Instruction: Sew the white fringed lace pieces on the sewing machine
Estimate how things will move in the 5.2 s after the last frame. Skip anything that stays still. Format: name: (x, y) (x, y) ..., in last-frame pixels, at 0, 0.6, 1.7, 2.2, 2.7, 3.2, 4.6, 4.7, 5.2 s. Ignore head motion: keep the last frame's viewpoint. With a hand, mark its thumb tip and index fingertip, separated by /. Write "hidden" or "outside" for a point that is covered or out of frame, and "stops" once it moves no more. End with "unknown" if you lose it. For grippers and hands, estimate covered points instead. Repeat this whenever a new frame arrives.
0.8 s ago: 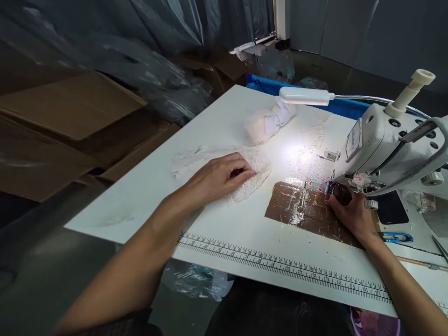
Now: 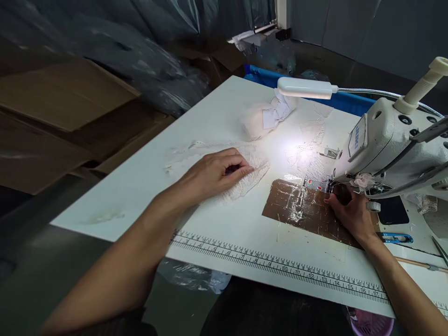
white fringed lace piece: (246, 177) (247, 178) (234, 171) (308, 216) (329, 227) (320, 215) (308, 209) stops
left hand: (251, 168)/(245, 174) (252, 170)/(245, 175) (277, 192)/(270, 200) (294, 195)/(289, 193) (306, 212)/(309, 204) (321, 202)/(320, 191) (306, 203)/(303, 181) (307, 205)/(304, 182) (309, 207)/(303, 182)
right hand: (331, 195)/(338, 199) (330, 194)/(336, 197) (349, 202)/(345, 193) (340, 217)/(342, 211) (361, 215)/(365, 207) (333, 206)/(333, 191) (333, 206)/(323, 190) (336, 208)/(323, 193) (336, 211)/(321, 201)

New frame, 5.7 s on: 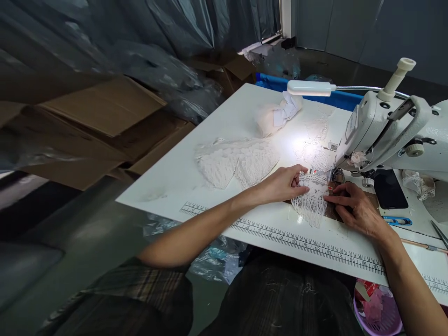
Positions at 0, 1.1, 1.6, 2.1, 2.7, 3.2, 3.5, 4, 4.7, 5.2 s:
white fringed lace piece: (312, 197) (316, 201) (316, 203) (318, 199) (318, 199) (321, 198) (324, 193) (320, 179) (326, 179) (325, 182)
left hand: (310, 189)/(308, 172) (324, 200)/(324, 189) (324, 195)/(324, 182) (327, 190)/(330, 178) (327, 189)/(329, 180) (324, 192)/(326, 186) (326, 188)/(327, 180) (319, 163)/(316, 160) (325, 188)/(321, 190) (327, 181)/(326, 183)
right hand: (337, 203)/(321, 200) (336, 203)/(321, 200) (336, 203)/(322, 196) (335, 200)/(324, 192) (336, 198)/(324, 191) (337, 196)/(327, 188) (338, 195)/(328, 183) (339, 193)/(331, 183) (339, 195)/(334, 185) (335, 195)/(328, 186)

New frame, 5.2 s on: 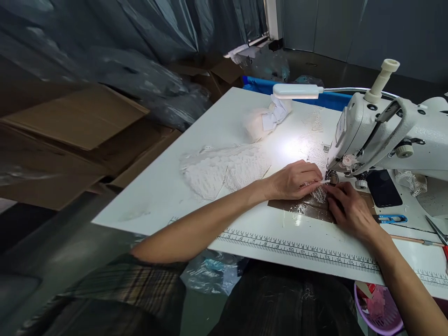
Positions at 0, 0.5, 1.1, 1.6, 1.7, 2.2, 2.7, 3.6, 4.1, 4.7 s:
white fringed lace piece: (319, 185) (321, 184) (320, 184) (321, 183) (321, 184) (319, 175) (318, 172) (315, 164) (316, 160) (320, 157)
left hand: (321, 184)/(320, 186) (317, 194)/(318, 196) (321, 196)/(316, 199) (319, 196)/(314, 200) (320, 196)/(314, 201) (315, 205)/(313, 203) (314, 204)/(315, 199) (316, 203)/(318, 188) (318, 203)/(318, 183) (319, 201)/(322, 179)
right hand: (331, 197)/(322, 188) (331, 207)/(316, 203) (336, 198)/(325, 186) (336, 198)/(324, 187) (336, 199)/(324, 188) (334, 201)/(321, 191) (333, 197)/(322, 186) (332, 196)/(324, 184) (336, 194)/(327, 185) (336, 188)/(335, 181)

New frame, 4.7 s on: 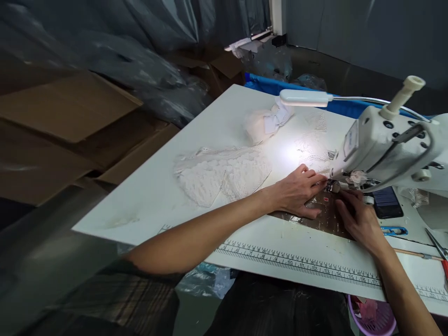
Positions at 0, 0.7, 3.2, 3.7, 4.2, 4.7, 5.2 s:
white fringed lace piece: hidden hidden (225, 177) (226, 177) (224, 180) (289, 206) (312, 210)
left hand: (318, 211)/(321, 187) (327, 192)/(318, 184) (210, 163)/(205, 158) (196, 161)/(201, 160) (216, 171)/(225, 171) (295, 180)/(303, 179) (301, 195)/(295, 187)

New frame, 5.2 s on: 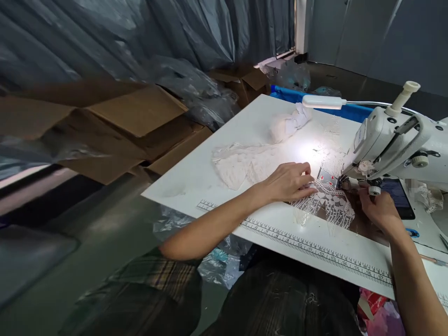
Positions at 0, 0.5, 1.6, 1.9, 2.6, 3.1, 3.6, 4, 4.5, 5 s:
white fringed lace piece: (324, 203) (332, 206) (322, 207) (317, 205) stops
left hand: (315, 188)/(310, 181) (321, 213)/(326, 203) (324, 179)/(326, 191) (316, 196)/(318, 178) (319, 196)/(315, 178) (316, 197)/(315, 180) (317, 198)/(314, 180) (317, 198)/(314, 180) (316, 198)/(313, 180) (312, 196)/(314, 178)
right hand: (358, 193)/(355, 196) (355, 196)/(357, 199) (328, 189)/(325, 188) (337, 196)/(329, 192) (338, 207)/(329, 199) (334, 207)/(327, 191) (338, 203)/(331, 188) (339, 209)/(328, 198) (338, 219)/(323, 208) (337, 218)/(324, 208)

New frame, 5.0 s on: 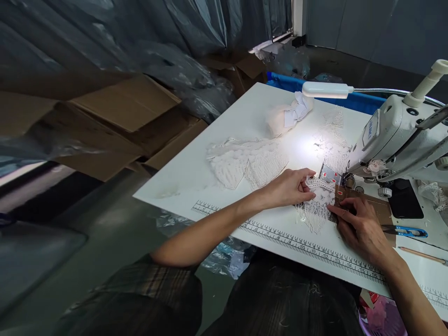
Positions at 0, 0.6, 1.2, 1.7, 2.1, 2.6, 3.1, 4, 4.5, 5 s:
white fringed lace piece: (318, 201) (318, 202) (321, 212) (326, 204) (327, 203) (328, 203) (328, 202) (332, 198) (331, 185) (334, 186)
left hand: (315, 195)/(315, 175) (319, 189)/(321, 179) (329, 204)/(329, 194) (335, 195)/(340, 185) (334, 194)/(340, 185) (335, 195)/(339, 185) (335, 195)/(341, 185) (335, 190)/(341, 186) (334, 165)/(337, 161) (331, 200)/(332, 194)
right hand: (340, 217)/(327, 206) (339, 217)/(326, 206) (339, 216)/(326, 205) (344, 208)/(333, 196) (344, 207)/(334, 196) (345, 207)/(335, 196) (345, 206)/(334, 196) (344, 201)/(336, 186) (351, 202)/(348, 183) (362, 201)/(353, 192)

